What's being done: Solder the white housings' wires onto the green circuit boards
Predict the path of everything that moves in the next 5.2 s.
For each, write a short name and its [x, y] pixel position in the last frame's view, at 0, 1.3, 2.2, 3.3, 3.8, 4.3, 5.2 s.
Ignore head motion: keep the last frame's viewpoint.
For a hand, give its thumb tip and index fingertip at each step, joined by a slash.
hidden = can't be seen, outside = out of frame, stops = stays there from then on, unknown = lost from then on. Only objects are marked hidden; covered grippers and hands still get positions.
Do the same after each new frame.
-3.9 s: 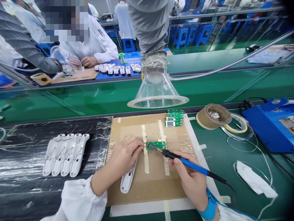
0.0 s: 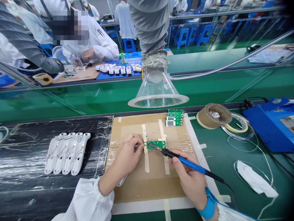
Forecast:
blue soldering iron: [187, 162] [187, 164] [188, 163] [187, 162] [189, 163] [161, 182] [157, 173]
white plastic housing with wires: [124, 177] [122, 180] [124, 177] [126, 176] [129, 165] [135, 169] [142, 171]
left hand: [140, 144]/[141, 149] [140, 145]/[143, 150] [140, 144]/[142, 149] [139, 144]/[142, 148] [136, 147]/[140, 142] [129, 167]/[133, 154] [139, 168]/[147, 165]
right hand: [173, 157]/[171, 152] [173, 159]/[171, 154] [174, 157]/[172, 153] [173, 157]/[170, 152] [175, 157]/[173, 151] [152, 179]/[146, 173] [150, 169]/[145, 164]

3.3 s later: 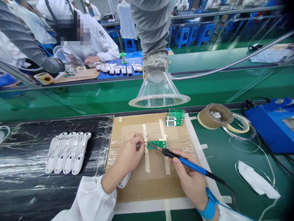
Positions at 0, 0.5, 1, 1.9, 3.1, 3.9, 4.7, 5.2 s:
blue soldering iron: [188, 163] [190, 163] [161, 183] [158, 173] [198, 177] stops
white plastic housing with wires: [126, 176] [129, 166] [131, 176] [125, 189] [158, 178] [159, 178] [158, 179] [158, 176]
left hand: [140, 144]/[143, 147] [136, 147]/[141, 142] [129, 167]/[133, 154] [140, 168]/[148, 165] [150, 152]/[153, 154] [149, 152]/[152, 155] [149, 152]/[152, 154] [150, 151]/[154, 153]
right hand: [174, 157]/[171, 152] [176, 157]/[174, 151] [153, 179]/[147, 173] [150, 169]/[145, 163] [183, 171]/[180, 161] stops

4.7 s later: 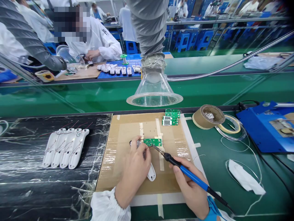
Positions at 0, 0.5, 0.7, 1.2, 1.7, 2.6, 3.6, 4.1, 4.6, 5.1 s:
blue soldering iron: [187, 171] [187, 170] [187, 170] [187, 171] [187, 171] [233, 148] [178, 135] [158, 156] [159, 152] [160, 151]
white plastic housing with wires: [150, 169] [150, 167] [150, 167] [148, 166] [148, 166] [146, 165] [58, 96] stops
white plastic housing with wires: [78, 149] [78, 149] [78, 149] [78, 149] [78, 149] [78, 149] [77, 144] [122, 152] [117, 168] [122, 178]
green circuit board: [170, 120] [170, 120] [170, 120] [170, 120] [170, 120] [170, 120] [170, 121] [148, 144] stops
left hand: [144, 149]/[147, 151] [146, 148]/[149, 150] [145, 148]/[148, 152] [145, 148]/[148, 152] [145, 148]/[148, 152] [146, 146]/[149, 150] [78, 147]/[79, 148] [123, 155]/[121, 155] [128, 136]/[132, 138] [134, 144]/[136, 150]
right hand: [175, 166]/[172, 159] [176, 165]/[173, 159] [176, 165]/[173, 158] [175, 166]/[172, 159] [176, 167]/[173, 159] [218, 136]/[223, 127] [172, 132]/[168, 129] [155, 148]/[146, 150] [154, 147]/[146, 147] [153, 146]/[147, 146]

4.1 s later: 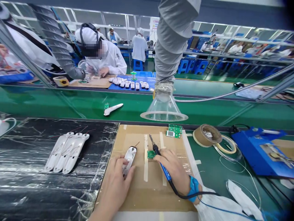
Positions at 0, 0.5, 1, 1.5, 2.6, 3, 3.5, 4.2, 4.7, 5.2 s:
blue soldering iron: [164, 168] [164, 164] [166, 163] [171, 160] [184, 173] [183, 172] [183, 172] [185, 171] [186, 172] [174, 170]
white plastic housing with wires: [129, 161] [123, 176] [129, 187] [140, 193] [129, 184] [129, 183] [129, 183] [129, 182] [132, 176] [134, 182]
left hand: [130, 164]/[128, 163] [136, 145]/[138, 148] [142, 154]/[144, 159] [150, 159]/[153, 164] [144, 151]/[145, 157] [144, 151]/[145, 157] [144, 150]/[145, 157] [144, 151]/[145, 157] [142, 156]/[142, 150] [143, 157]/[146, 162]
right hand: [161, 160]/[153, 161] [160, 158]/[152, 158] [160, 157]/[154, 157] [157, 156]/[159, 154] [173, 167]/[170, 162] [172, 167]/[169, 162] [172, 167]/[170, 161] [173, 166]/[171, 160] [174, 167]/[172, 161] [164, 164]/[160, 157]

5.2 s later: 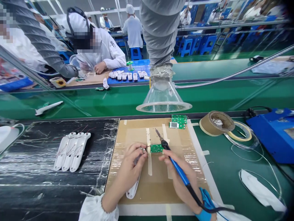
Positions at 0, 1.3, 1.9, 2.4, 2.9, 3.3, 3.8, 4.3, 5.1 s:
blue soldering iron: [177, 166] [175, 158] [190, 164] [189, 165] [191, 165] [192, 164] [192, 165] [193, 164] [191, 163]
white plastic housing with wires: [135, 179] [138, 180] [137, 181] [137, 181] [137, 181] [136, 181] [139, 173] [137, 173] [135, 181]
left hand: [144, 153]/[147, 158] [145, 149]/[146, 153] [145, 149]/[146, 153] [145, 149]/[147, 153] [145, 149]/[146, 153] [145, 149]/[147, 152] [140, 156]/[144, 156] [140, 150]/[144, 149] [145, 146]/[147, 154]
right hand: [166, 160]/[162, 153] [166, 153]/[163, 141] [176, 159]/[174, 155] [175, 160]/[172, 156] [178, 160]/[176, 155] stops

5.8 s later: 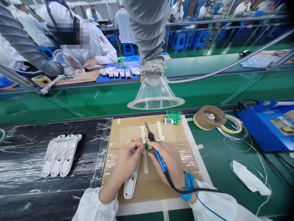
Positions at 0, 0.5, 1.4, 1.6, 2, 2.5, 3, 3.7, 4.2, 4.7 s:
blue soldering iron: [159, 157] [159, 152] [182, 161] [182, 161] [184, 160] [185, 160] [186, 160] [184, 158] stops
white plastic housing with wires: [131, 177] [131, 179] [129, 183] [129, 183] [129, 183] [129, 183] [132, 169] [130, 182] stops
left hand: [142, 145]/[144, 151] [141, 146]/[143, 153] [139, 147]/[140, 152] [139, 147]/[140, 152] [139, 147]/[140, 153] [139, 147]/[141, 151] [137, 156]/[140, 155] [139, 144]/[142, 151] stops
right hand: [152, 152]/[146, 144] [154, 148]/[147, 139] [170, 158]/[167, 152] [171, 158]/[167, 152] [172, 157]/[169, 152] [173, 157]/[170, 151] [175, 157]/[171, 151] [172, 154]/[169, 149] stops

